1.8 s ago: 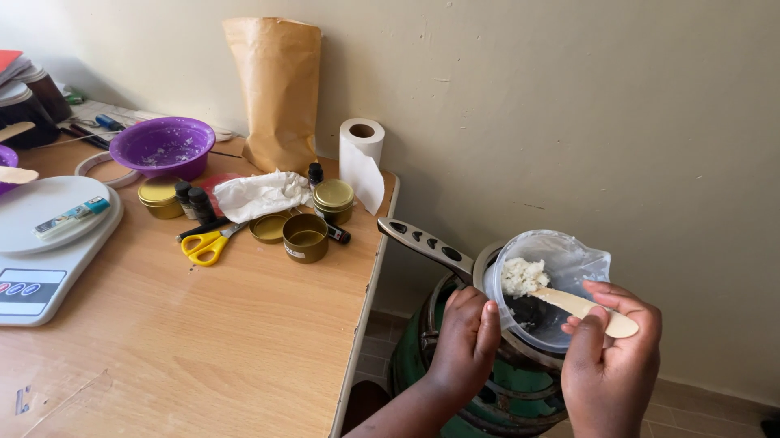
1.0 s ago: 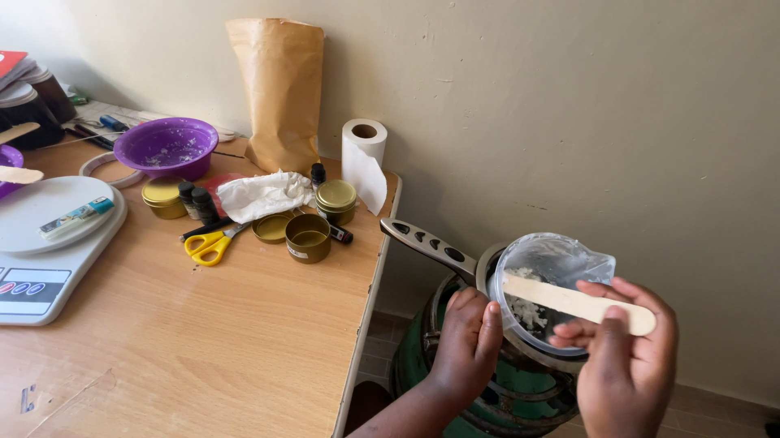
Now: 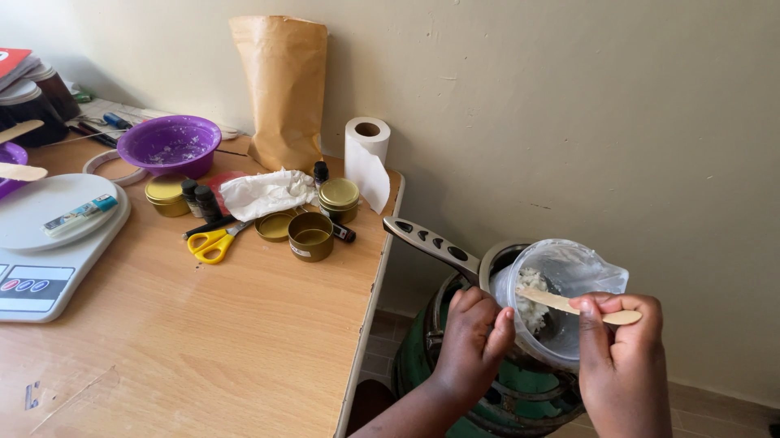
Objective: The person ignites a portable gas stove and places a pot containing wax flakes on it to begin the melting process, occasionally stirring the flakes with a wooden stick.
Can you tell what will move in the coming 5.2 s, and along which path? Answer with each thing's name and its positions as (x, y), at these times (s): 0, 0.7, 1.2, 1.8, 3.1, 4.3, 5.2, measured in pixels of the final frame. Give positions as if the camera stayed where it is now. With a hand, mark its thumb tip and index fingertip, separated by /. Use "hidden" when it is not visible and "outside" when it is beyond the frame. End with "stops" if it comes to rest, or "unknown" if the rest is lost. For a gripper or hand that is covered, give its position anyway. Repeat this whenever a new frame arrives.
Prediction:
clear plastic measuring jug with wax flakes: (561, 299) (559, 296) (561, 295) (560, 294) (560, 295) (549, 273) (556, 278)
flat wooden stirring stick: (578, 305) (576, 312) (612, 328) (621, 316) (613, 311) (578, 301) (582, 302)
left hand: (510, 308)/(500, 335) (499, 306)/(495, 331) (501, 304)/(492, 330) (495, 300)/(493, 328) (500, 302)/(488, 331) (506, 299)/(490, 300) (511, 307)/(500, 299)
right hand: (593, 304)/(608, 310) (589, 315)/(591, 305) (622, 311)/(633, 312) (640, 309)/(649, 318) (630, 306)/(644, 317) (586, 305)/(585, 301) (580, 302)/(582, 301)

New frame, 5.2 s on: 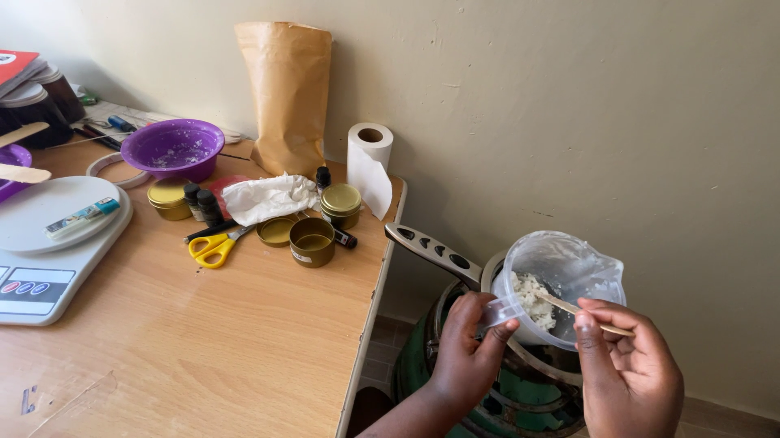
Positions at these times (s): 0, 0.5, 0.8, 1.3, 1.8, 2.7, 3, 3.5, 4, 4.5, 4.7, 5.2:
clear plastic measuring jug with wax flakes: (559, 290) (560, 304) (558, 298) (562, 309) (570, 316) (567, 313) (565, 308) (569, 313) stops
flat wooden stirring stick: (585, 315) (589, 316) (610, 318) (570, 306) (583, 326) (569, 333) (572, 328) (591, 331) (629, 336) (600, 324) (599, 328) (607, 325)
left hand: (513, 319)/(502, 309) (498, 304)/(488, 333) (491, 302)/(485, 319) (496, 309)/(488, 334) (499, 312)/(489, 336) (498, 310)/(486, 335) (497, 309)/(487, 335) (497, 310)/(487, 335) (494, 307)/(486, 334) (497, 310)/(490, 335) stops
right hand: (583, 315)/(586, 314) (591, 314)/(592, 314) (630, 314)/(625, 318) (588, 318)/(585, 310) (607, 318)/(608, 322) (590, 319)/(569, 321) (599, 319)/(579, 321) (621, 319)/(600, 322) (666, 324)/(644, 324) (627, 317)/(599, 320) (627, 321)/(603, 330) (625, 321)/(607, 327)

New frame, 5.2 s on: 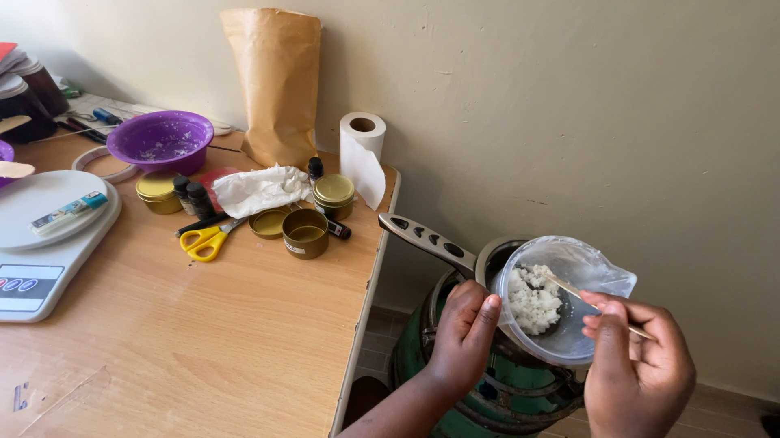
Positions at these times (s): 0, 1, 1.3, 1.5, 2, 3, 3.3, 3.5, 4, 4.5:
clear plastic measuring jug with wax flakes: (564, 301) (563, 300) (560, 299) (560, 298) (562, 299) (553, 290) (563, 299) stops
flat wooden stirring stick: (600, 308) (589, 310) (623, 316) (609, 308) (595, 308) (570, 294) (581, 310) (617, 318) (568, 318) (594, 306)
right hand: (617, 304)/(601, 310) (614, 301)/(596, 314) (659, 315)/(638, 323) (636, 306)/(619, 313) (612, 300)/(600, 303) (586, 296)/(573, 295) (614, 303)/(602, 304) (673, 313)/(649, 320) (581, 309)/(565, 315) (616, 300)/(606, 310)

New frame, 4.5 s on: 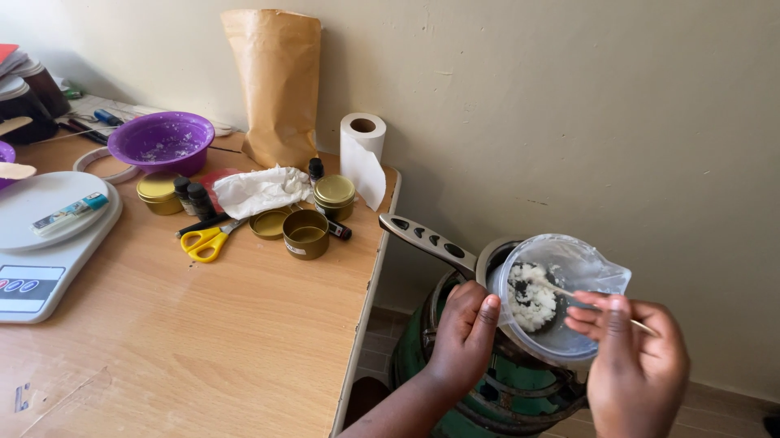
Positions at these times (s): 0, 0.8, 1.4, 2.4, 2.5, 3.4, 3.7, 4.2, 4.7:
clear plastic measuring jug with wax flakes: (562, 297) (552, 284) (554, 274) (561, 283) (567, 285) (563, 279) (566, 284) (565, 288) (572, 294)
flat wooden stirring stick: (595, 307) (588, 327) (612, 316) (610, 309) (609, 309) (601, 311) (599, 314) (580, 311) (625, 313)
left hand: (493, 297)/(482, 324) (489, 292)/(478, 321) (496, 292)/(490, 277) (500, 296)/(486, 261) (509, 302)/(500, 271) (511, 302)/(504, 279) stops
right hand: (617, 300)/(606, 311) (604, 305)/(598, 325) (631, 304)/(634, 307) (635, 303)/(617, 299) (637, 302)/(615, 294) (649, 305)/(609, 292) (647, 302)/(628, 294) (612, 300)/(590, 301) (672, 308)/(650, 302)

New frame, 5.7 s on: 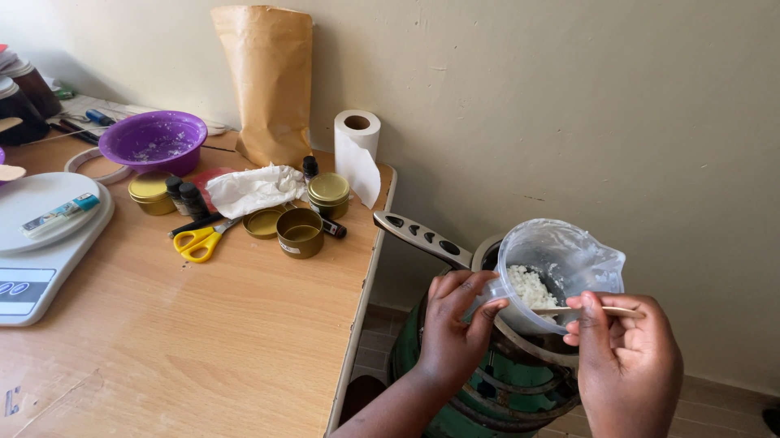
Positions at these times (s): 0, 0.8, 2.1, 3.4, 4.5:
clear plastic measuring jug with wax flakes: (557, 276) (566, 287) (565, 290) (558, 290) (554, 282)
flat wooden stirring stick: (587, 311) (595, 322) (598, 326) (601, 302) (596, 289)
right hand: (588, 298)/(593, 306) (606, 297)/(599, 313) (602, 302)/(600, 314) (629, 305)/(637, 285) (614, 297)/(608, 284)

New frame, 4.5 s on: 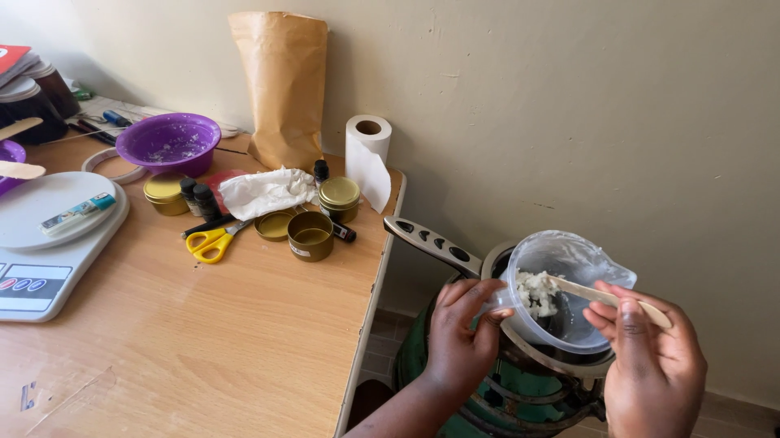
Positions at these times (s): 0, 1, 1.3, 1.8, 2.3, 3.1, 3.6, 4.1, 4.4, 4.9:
flat wooden stirring stick: (609, 299) (580, 314) (613, 318) (574, 313) (592, 311) (620, 313) (586, 302) (629, 314) (602, 306) (606, 314)
right hand: (628, 307)/(621, 294) (607, 305)/(582, 300) (651, 307)/(632, 302) (597, 300)/(581, 296) (625, 303)/(612, 298) (665, 308)/(678, 309) (599, 301)/(615, 306) (653, 309)/(670, 324) (615, 302)/(634, 311) (631, 308)/(644, 317)

